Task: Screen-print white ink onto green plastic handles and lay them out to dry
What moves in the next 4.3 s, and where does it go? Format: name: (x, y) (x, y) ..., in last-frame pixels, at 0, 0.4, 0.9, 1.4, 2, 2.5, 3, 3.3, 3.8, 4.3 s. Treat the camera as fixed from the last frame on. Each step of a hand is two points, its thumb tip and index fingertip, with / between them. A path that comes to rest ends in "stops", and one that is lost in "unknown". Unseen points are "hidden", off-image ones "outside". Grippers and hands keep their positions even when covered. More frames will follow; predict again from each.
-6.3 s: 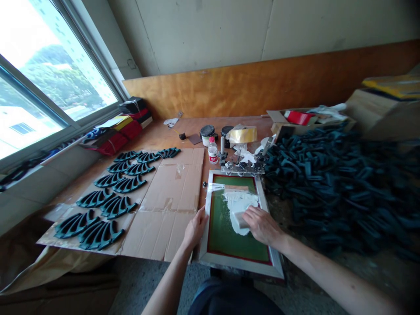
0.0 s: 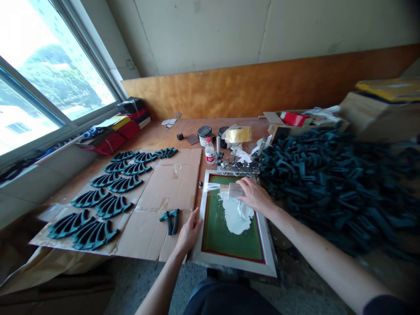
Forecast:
screen-printing frame with green mesh: (233, 219) (234, 220) (234, 219) (246, 158) (246, 158) (246, 158) (240, 209) (234, 218) stops
small squeegee: (236, 190) (249, 219) (237, 192) hidden hidden hidden (239, 172) (236, 193) (243, 216) (239, 185)
green plastic handle: hidden hidden hidden (242, 216) (162, 222) stops
green plastic handle: hidden hidden hidden hidden (292, 214) (243, 217) hidden hidden hidden hidden
left hand: (201, 219)/(198, 209) (201, 219)/(201, 211) (202, 217)/(199, 207) (186, 160)/(196, 161) (165, 220)/(172, 226) unknown
right hand: (240, 194)/(237, 184) (252, 223)/(249, 228) (239, 198)/(232, 186) (250, 216)/(254, 215) (294, 213)/(286, 210) (249, 217)/(240, 213) (272, 197)/(264, 191) (239, 197)/(237, 191) (246, 218)/(244, 223) (240, 182)/(239, 167)

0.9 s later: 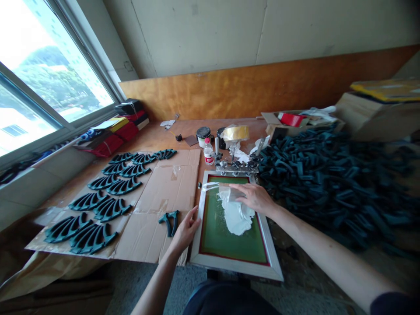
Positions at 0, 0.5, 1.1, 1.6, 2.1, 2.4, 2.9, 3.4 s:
screen-printing frame with green mesh: (234, 220) (245, 159) (244, 159) (244, 159) (240, 210) (233, 219) stops
small squeegee: (236, 192) hidden hidden hidden (238, 173) (235, 193) (242, 216) (237, 185)
green plastic handle: hidden (242, 217) (161, 224) stops
green plastic handle: hidden hidden (291, 213) (242, 218) hidden hidden hidden hidden
left hand: (202, 218)/(198, 209) (184, 162)/(195, 162) (165, 222)/(171, 228) unknown
right hand: (238, 199)/(231, 187) (249, 216)/(254, 216) (292, 212)/(284, 210) (248, 217)/(239, 214) (270, 197)/(262, 192) (238, 197)/(236, 191) (245, 218)/(243, 223) (239, 183)/(238, 168)

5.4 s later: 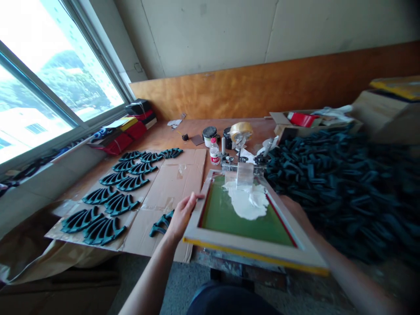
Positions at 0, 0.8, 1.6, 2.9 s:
screen-printing frame with green mesh: (247, 211) (239, 220) (258, 162) (259, 160)
small squeegee: (245, 174) (245, 213) hidden hidden
green plastic handle: hidden hidden (248, 218) (156, 231)
left hand: (196, 194)/(203, 194) (206, 218)/(203, 211) (192, 158)/(203, 164) (165, 230)/(161, 235)

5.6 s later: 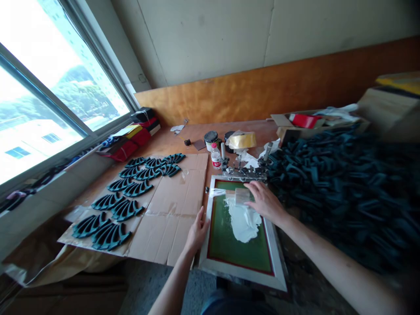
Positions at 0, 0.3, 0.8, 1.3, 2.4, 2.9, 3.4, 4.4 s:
screen-printing frame with green mesh: (240, 227) (241, 227) (240, 226) (241, 228) (245, 166) (245, 166) (242, 226) (238, 227)
small squeegee: (242, 197) (246, 200) (253, 229) (242, 200) hidden hidden (245, 186) (250, 231)
right hand: (248, 199)/(246, 188) (247, 205)/(246, 203) (255, 232)/(252, 237) (243, 207)/(235, 195) (305, 218)/(295, 213) (262, 219)/(261, 217) (277, 218)/(270, 217) (251, 229)/(247, 231)

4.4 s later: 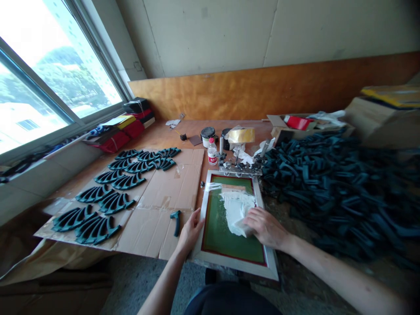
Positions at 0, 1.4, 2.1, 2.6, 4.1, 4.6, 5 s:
screen-printing frame with green mesh: (234, 220) (249, 158) (249, 158) (242, 211) (242, 203) (244, 157) (244, 157)
small squeegee: (244, 224) hidden hidden (241, 174) stops
green plastic handle: hidden (303, 212) (252, 213) hidden hidden (235, 211) (161, 221)
right hand: (247, 222)/(242, 224) (313, 222)/(310, 215) (262, 212)/(253, 208) (265, 210)/(259, 206) (260, 177)/(260, 173) (240, 218)/(241, 220) (312, 232)/(301, 224)

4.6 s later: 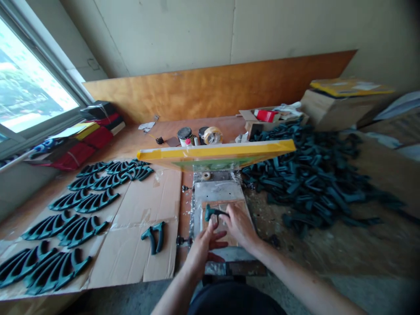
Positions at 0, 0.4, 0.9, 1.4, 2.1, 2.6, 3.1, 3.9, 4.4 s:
screen-printing frame with green mesh: (217, 157) (217, 157) (217, 157) (220, 212) (216, 220) (216, 221) (222, 161) (228, 157) (228, 157)
small squeegee: (216, 174) (216, 174) (216, 174) (216, 174) (228, 222) (215, 195) hidden hidden hidden
green plastic handle: (215, 213) (139, 240) (148, 250) (125, 261) stops
green plastic handle: hidden (286, 215) (226, 216) hidden hidden hidden (226, 216) (125, 268) (141, 264)
left hand: (208, 213)/(217, 220) (148, 237)/(154, 241) (154, 223)/(153, 235) (166, 204)/(177, 200) (185, 226)/(184, 217) (184, 224)/(182, 215) (157, 171)/(170, 168) (132, 254)/(141, 260) (155, 202)/(160, 210)
right hand: (222, 217)/(224, 219) (286, 214)/(277, 209) (230, 215)/(225, 214) unknown

